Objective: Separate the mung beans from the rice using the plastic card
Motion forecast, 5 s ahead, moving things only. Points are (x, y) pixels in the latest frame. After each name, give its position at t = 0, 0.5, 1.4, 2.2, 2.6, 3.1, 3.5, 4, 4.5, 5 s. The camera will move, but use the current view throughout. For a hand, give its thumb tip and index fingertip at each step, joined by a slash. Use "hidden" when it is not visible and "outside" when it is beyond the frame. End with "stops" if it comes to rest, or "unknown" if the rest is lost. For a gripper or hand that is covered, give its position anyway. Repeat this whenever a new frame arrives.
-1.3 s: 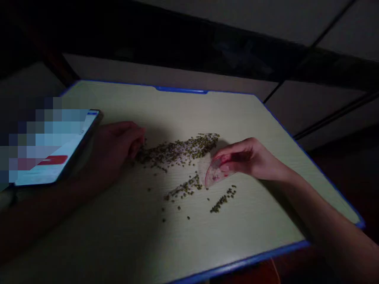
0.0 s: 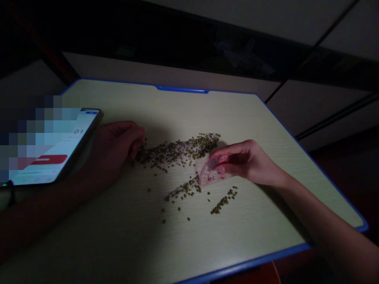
clear pink plastic protractor: (213, 171) (213, 166) (212, 164) (220, 171) (222, 172) (226, 171) (221, 169) (217, 166) (203, 167) (214, 172)
right hand: (217, 172)/(208, 163) (219, 167)/(210, 158) (218, 167)/(213, 157) (217, 167)/(227, 162) (218, 168)/(230, 163) (220, 167)/(232, 160) (217, 167)/(218, 161) (210, 160)/(206, 155) (206, 167)/(197, 160) (219, 172)/(209, 167)

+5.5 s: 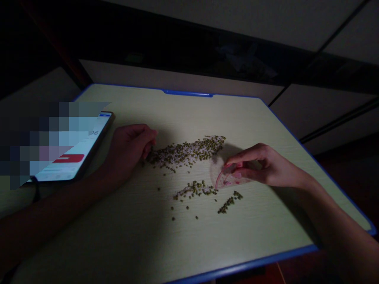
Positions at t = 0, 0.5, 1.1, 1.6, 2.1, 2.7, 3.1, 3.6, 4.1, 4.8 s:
clear pink plastic protractor: (229, 175) (227, 174) (224, 171) (229, 178) (227, 179) (225, 172) (226, 177) (225, 176) (222, 180) (219, 181)
right hand: (232, 173)/(223, 171) (232, 174)/(222, 170) (227, 171)/(216, 164) (233, 176)/(223, 173) (231, 177)/(220, 173) (228, 171)/(218, 167) (229, 176)/(219, 173) (227, 175)/(217, 169) (226, 179)/(216, 173) (222, 181)/(212, 174)

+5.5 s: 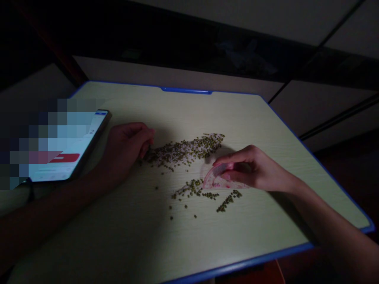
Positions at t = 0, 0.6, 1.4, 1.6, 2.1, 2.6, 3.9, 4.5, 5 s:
clear pink plastic protractor: (219, 177) (220, 175) (227, 172) (227, 174) (225, 175) (229, 170) (235, 144) stops
right hand: (222, 176)/(212, 170) (223, 175)/(213, 169) (227, 172)/(215, 166) (225, 174)/(215, 167) (223, 174)/(212, 168) (227, 168)/(220, 161) (241, 146)/(230, 143) (241, 145)/(230, 140) (241, 145)/(230, 139)

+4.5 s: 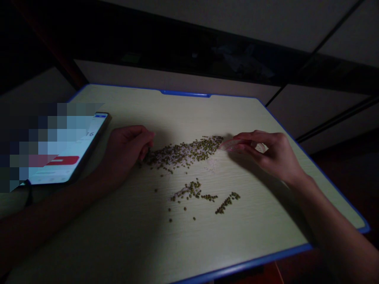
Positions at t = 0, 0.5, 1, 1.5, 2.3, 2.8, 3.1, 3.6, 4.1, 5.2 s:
clear pink plastic protractor: (233, 144) (234, 145) (232, 145) (229, 148) (225, 150) (225, 150) (223, 150) (222, 151) (221, 150) (220, 155)
right hand: (239, 147)/(229, 142) (239, 147)/(229, 142) (237, 148)/(226, 144) (237, 150)/(225, 145) (235, 152)/(221, 149) (234, 151)/(220, 150) (233, 152)/(220, 149) (232, 153)/(221, 150) (229, 152)/(217, 150) (231, 155)/(218, 155)

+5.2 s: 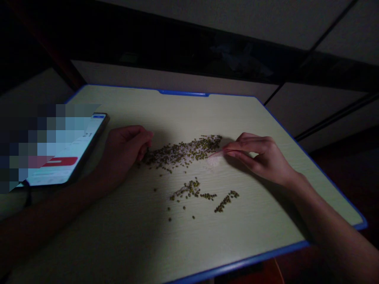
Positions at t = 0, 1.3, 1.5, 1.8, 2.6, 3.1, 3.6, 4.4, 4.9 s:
clear pink plastic protractor: (219, 154) (217, 152) (217, 152) (216, 152) (215, 152) (214, 157) (210, 160) (227, 162) (218, 171)
right hand: (230, 154)/(217, 154) (228, 155)/(213, 153) (228, 154)/(214, 152) (227, 154)/(212, 152) (226, 156)/(212, 153) (226, 159)/(213, 158) (224, 162)/(211, 164) (237, 161)/(228, 155) (224, 172)/(213, 165)

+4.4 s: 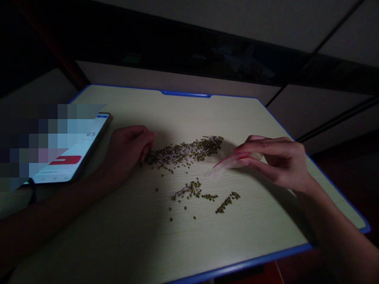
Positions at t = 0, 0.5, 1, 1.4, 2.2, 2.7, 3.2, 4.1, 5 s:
clear pink plastic protractor: (228, 163) (219, 172) (216, 170) (211, 174) (222, 178) (218, 184) (210, 185) (209, 183) (208, 205)
small cluster of green mung beans: (209, 197) (209, 197) (209, 197) (209, 197) (208, 195) (208, 196) (207, 197) (208, 197) (212, 209)
right hand: (238, 162)/(230, 156) (225, 173)/(214, 166) (222, 172)/(213, 167) (221, 174)/(206, 168) (230, 176)/(219, 175) (224, 180)/(213, 178) (220, 182)/(205, 181) (219, 180)/(204, 177) (215, 198)/(204, 210)

